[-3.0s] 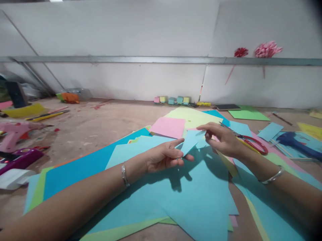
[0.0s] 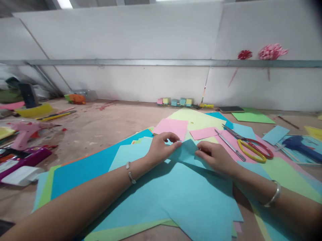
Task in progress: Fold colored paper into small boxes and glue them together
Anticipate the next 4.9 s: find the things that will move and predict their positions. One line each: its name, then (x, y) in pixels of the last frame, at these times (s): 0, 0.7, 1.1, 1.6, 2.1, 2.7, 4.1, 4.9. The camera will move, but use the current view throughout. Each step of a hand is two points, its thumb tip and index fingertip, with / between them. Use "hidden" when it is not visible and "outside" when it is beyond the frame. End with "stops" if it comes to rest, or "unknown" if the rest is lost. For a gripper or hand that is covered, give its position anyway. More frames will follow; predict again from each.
small light blue paper square: (188, 153) (187, 167) (191, 147) (193, 141) (185, 150) (187, 154) (183, 153) (190, 152)
left hand: (181, 142)/(179, 142) (183, 146)/(185, 146) (182, 147)/(182, 141) (176, 130)/(180, 141) (175, 133)/(184, 138) (177, 133)/(184, 139) (184, 157)/(188, 146) (191, 147)/(189, 159)
right hand: (196, 151)/(200, 156) (192, 164)/(198, 168) (198, 147)/(199, 151) (201, 144)/(200, 145) (192, 161)/(188, 154) (194, 157)/(195, 159) (195, 161)/(194, 162) (195, 150)/(206, 157)

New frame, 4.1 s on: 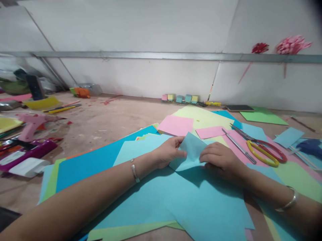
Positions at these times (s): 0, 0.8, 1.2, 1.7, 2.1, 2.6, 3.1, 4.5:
small light blue paper square: (190, 153) (198, 152) (198, 150) (203, 159) (204, 160) (204, 161) (207, 150) (208, 146)
left hand: (192, 157)/(195, 146) (201, 148)/(196, 159) (195, 154)/(191, 159) (196, 159)/(190, 165) (197, 156)/(185, 162) (197, 159)/(185, 164) (193, 147)/(186, 155) (192, 149)/(187, 153)
right hand: (203, 162)/(202, 163) (204, 150)/(215, 158) (204, 149)/(207, 146) (207, 146)/(207, 150) (207, 146)/(207, 152) (207, 146)/(209, 154) (217, 139)/(215, 144) (217, 134)/(217, 139)

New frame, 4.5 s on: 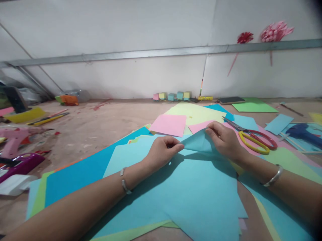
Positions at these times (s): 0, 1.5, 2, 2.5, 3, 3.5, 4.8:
small light blue paper square: (199, 142) (194, 156) (204, 157) (204, 156) (202, 157) (195, 154) (203, 157)
left hand: (183, 146)/(179, 151) (179, 161)/(172, 166) (182, 161)/(194, 159) (197, 187)/(201, 162) (197, 194)/(196, 163) (181, 177)/(176, 157) (199, 169)/(201, 166)
right hand: (207, 129)/(207, 133) (199, 143)/(201, 147) (198, 143)/(201, 144) (197, 144)/(202, 144) (197, 144)/(203, 145) (196, 144)/(202, 145) (196, 144)/(199, 144)

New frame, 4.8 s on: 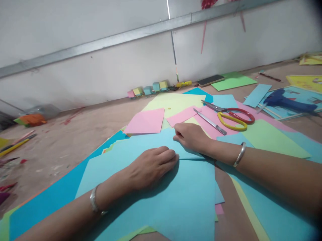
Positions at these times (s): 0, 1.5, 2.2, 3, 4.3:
small light blue paper square: (181, 149) (174, 147) (167, 151) (172, 147) (163, 136)
left hand: (174, 165)/(179, 160) (175, 173)/(178, 162) (165, 160)/(164, 160) (163, 155)/(160, 133) (151, 138)/(147, 147)
right hand: (175, 137)/(178, 136) (175, 137)/(179, 137) (176, 149)/(179, 152) (174, 139)/(171, 130) (168, 133)/(169, 127)

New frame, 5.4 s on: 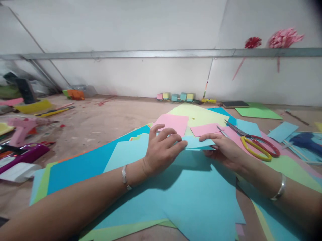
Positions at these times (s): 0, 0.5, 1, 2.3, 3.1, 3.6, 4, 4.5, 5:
small light blue paper square: (195, 143) (191, 139) (191, 144) (190, 155) (194, 158) (197, 157) (195, 155) (197, 154) (197, 157)
left hand: (183, 145)/(188, 145) (181, 143)/(184, 143) (180, 142)/(185, 142) (177, 150)/(182, 151) (197, 153)/(189, 157) (193, 163)/(189, 160) (182, 167)/(196, 162) (181, 170)/(196, 159) (181, 170)/(196, 157)
right hand: (204, 143)/(200, 139) (199, 141)/(200, 142) (197, 141)/(202, 146) (201, 148)/(202, 153) (201, 148)/(203, 153) (200, 149)/(203, 153) (200, 148)/(202, 153) (196, 167)/(195, 173) (208, 171)/(205, 175)

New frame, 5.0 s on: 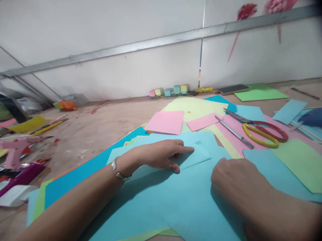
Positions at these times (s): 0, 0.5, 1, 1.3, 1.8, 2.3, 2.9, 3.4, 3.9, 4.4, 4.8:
small light blue paper square: (195, 154) (189, 154) (191, 151) (193, 152) (190, 151) (184, 138) (187, 138) (178, 151) (181, 143) (183, 135) (184, 138)
left hand: (180, 170)/(195, 153) (168, 173)/(185, 142) (181, 178)/(173, 169) (181, 177)/(173, 168) (169, 120)/(168, 128) (163, 115)/(188, 135) (181, 128)/(195, 138) (187, 143)/(191, 128) (184, 138)/(183, 128) (183, 143)/(180, 137) (182, 142)/(179, 143)
right hand: (209, 168)/(207, 172) (213, 169)/(197, 165) (219, 175)/(199, 161) (226, 162)/(221, 170) (209, 161)/(205, 171) (192, 140)/(193, 144) (189, 142)/(194, 145) (195, 142)/(193, 146) (197, 146)/(192, 154) (196, 142)/(195, 145) (198, 136)/(199, 139)

